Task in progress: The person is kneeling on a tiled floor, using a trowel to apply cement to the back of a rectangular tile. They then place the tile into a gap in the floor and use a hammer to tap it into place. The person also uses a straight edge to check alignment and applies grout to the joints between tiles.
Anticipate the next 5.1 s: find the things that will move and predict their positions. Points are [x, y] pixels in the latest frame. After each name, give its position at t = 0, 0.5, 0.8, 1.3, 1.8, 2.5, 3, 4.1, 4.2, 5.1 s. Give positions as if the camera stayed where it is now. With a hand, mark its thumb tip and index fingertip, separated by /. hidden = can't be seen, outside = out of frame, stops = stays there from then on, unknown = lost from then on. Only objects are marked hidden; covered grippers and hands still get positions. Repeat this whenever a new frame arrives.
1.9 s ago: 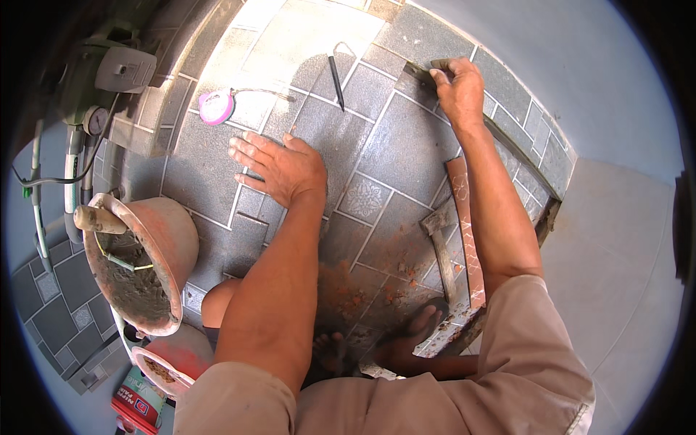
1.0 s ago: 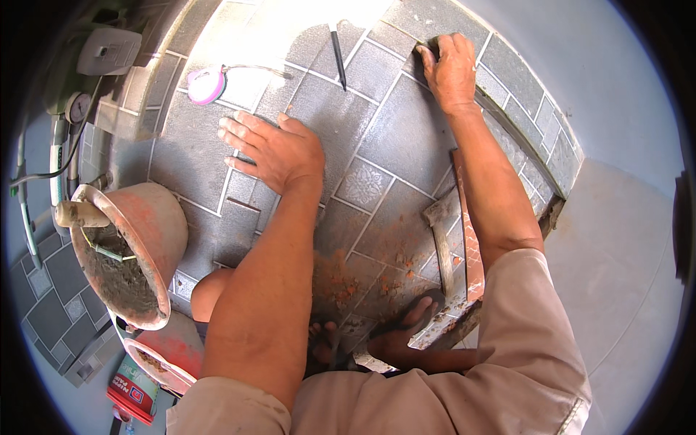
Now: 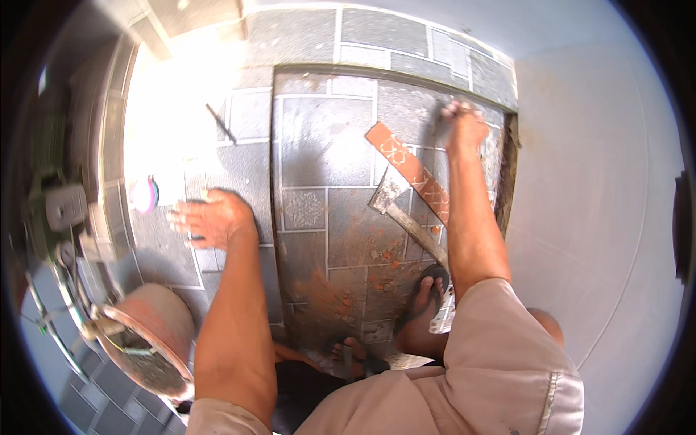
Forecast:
left hand: [206, 195]/[173, 210] [194, 197]/[167, 212] [197, 194]/[170, 209] [195, 196]/[168, 210] [194, 197]/[167, 212] [194, 195]/[166, 211] [196, 195]/[168, 210] [189, 196]/[164, 211] unknown
right hand: [462, 101]/[459, 102] [372, 84]/[403, 80] [318, 96]/[347, 81] [385, 91]/[419, 85] [320, 97]/[328, 101] [344, 72]/[351, 81] [345, 69]/[350, 79] [495, 106]/[501, 108] [494, 108]/[500, 108] [488, 112]/[490, 109]

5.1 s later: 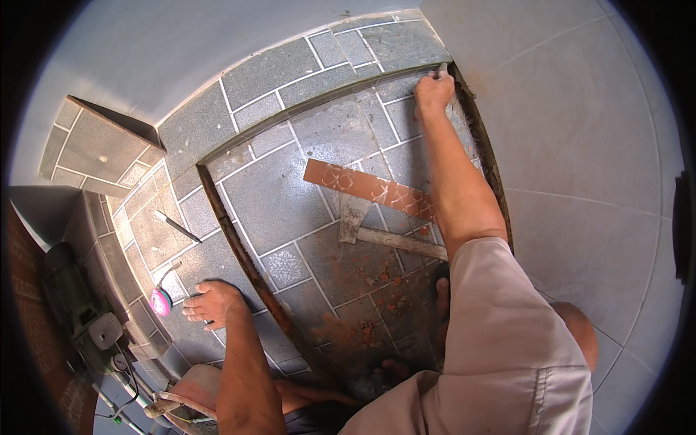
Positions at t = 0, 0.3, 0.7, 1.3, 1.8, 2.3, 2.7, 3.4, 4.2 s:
right hand: [431, 75]/[433, 71] [428, 77]/[445, 66] [406, 81]/[426, 67] [430, 89]/[431, 60] [344, 119]/[335, 89] [340, 91]/[378, 88] [251, 127]/[280, 127] [432, 84]/[434, 82] [354, 95]/[358, 98]

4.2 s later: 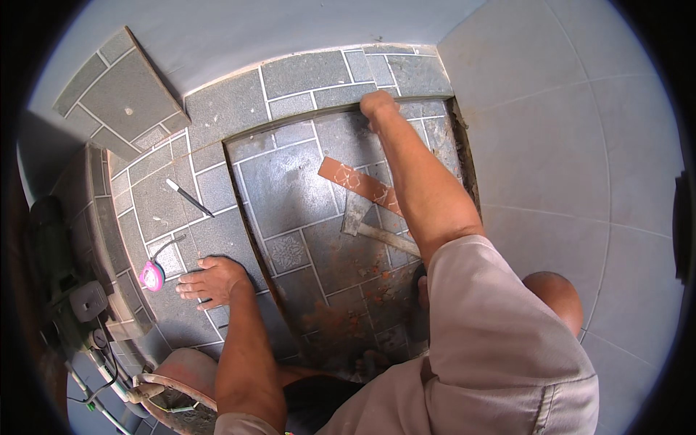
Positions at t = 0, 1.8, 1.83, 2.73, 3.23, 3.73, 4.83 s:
right hand: [367, 109]/[369, 113] [300, 123]/[345, 111] [298, 124]/[343, 112] [222, 147]/[221, 146] [413, 97]/[410, 93] [449, 99]/[452, 99] [427, 101]/[433, 100]

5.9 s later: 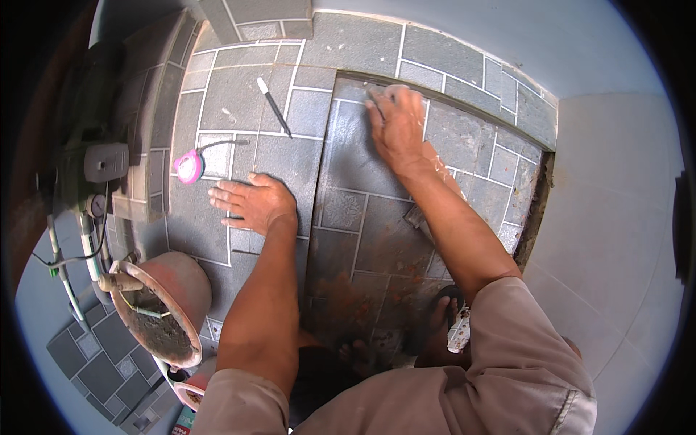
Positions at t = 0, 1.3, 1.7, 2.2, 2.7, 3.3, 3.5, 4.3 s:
long terracotta-backed tile strip: [449, 181] [449, 181] [449, 181] [449, 181] [449, 181] [449, 181] [449, 181] [400, 170]
wooden-handled hatchet hammer: [419, 221] [424, 229] [497, 212] stops
left hand: [253, 177]/[216, 185] [275, 222]/[228, 183] [274, 217]/[229, 178] [367, 246]/[359, 215] [347, 300]/[326, 279] [342, 298]/[321, 272] [353, 278]/[331, 251] [362, 312]/[361, 308]
right hand: [376, 106]/[381, 96] [428, 234]/[436, 221] [496, 217]/[501, 199] [493, 215]/[504, 209] [471, 234]/[486, 215] [471, 231]/[482, 219] [473, 229]/[484, 221] [420, 210]/[429, 210]

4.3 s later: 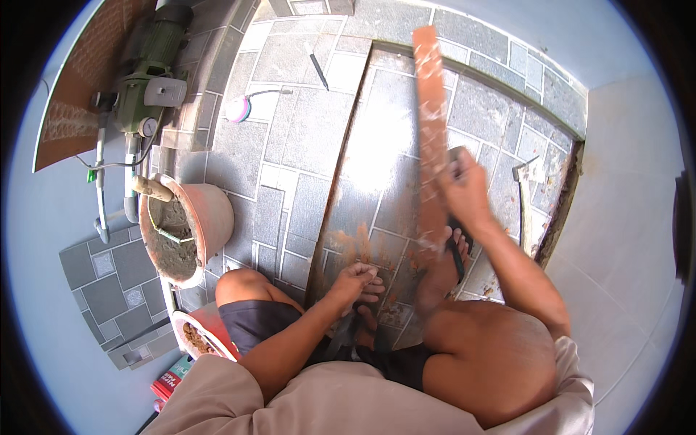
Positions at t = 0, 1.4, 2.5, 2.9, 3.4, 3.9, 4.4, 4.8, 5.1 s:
long terracotta-backed tile strip: [433, 141] [355, 152] [357, 147] [359, 142] [361, 141] [359, 150] [355, 146] [370, 155] [381, 180]
left hand: [375, 274]/[376, 272] [330, 243]/[334, 233] [329, 240]/[335, 234] [328, 241]/[335, 234] [328, 241]/[334, 238] [332, 245]/[332, 239] [330, 245]/[328, 238] [336, 249]/[335, 242] [361, 263]/[360, 260]
right hand: [442, 167]/[451, 170] [351, 144]/[369, 122] [353, 138]/[360, 136] [356, 125]/[362, 125] [362, 107]/[377, 104] [370, 106]/[377, 100] [365, 109]/[371, 104] [379, 122]/[388, 118] [371, 137]/[364, 120]

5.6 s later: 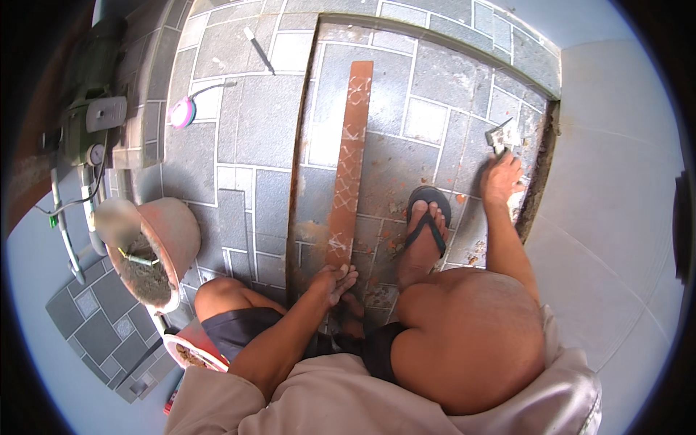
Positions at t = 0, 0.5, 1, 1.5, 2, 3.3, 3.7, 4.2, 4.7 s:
long terracotta-backed tile strip: [351, 163] [348, 168] [351, 172] [351, 173] [332, 149] [300, 131] [300, 136] [302, 128] [304, 128]
wooden-handled hatchet hammer: [503, 158] [361, 115] [349, 115] [363, 109] [474, 133] [468, 127] stops
left hand: [346, 266]/[344, 266] [346, 264]/[347, 264] [348, 265]/[349, 266] [342, 263]/[346, 263] [306, 249]/[313, 249] [291, 237]/[296, 227] stops
right hand: [491, 155]/[508, 154] [351, 95]/[358, 95] [333, 99]/[341, 102] [354, 95]/[362, 94] [442, 119]/[455, 99] [302, 98]/[315, 68] [302, 99]/[314, 79] stops

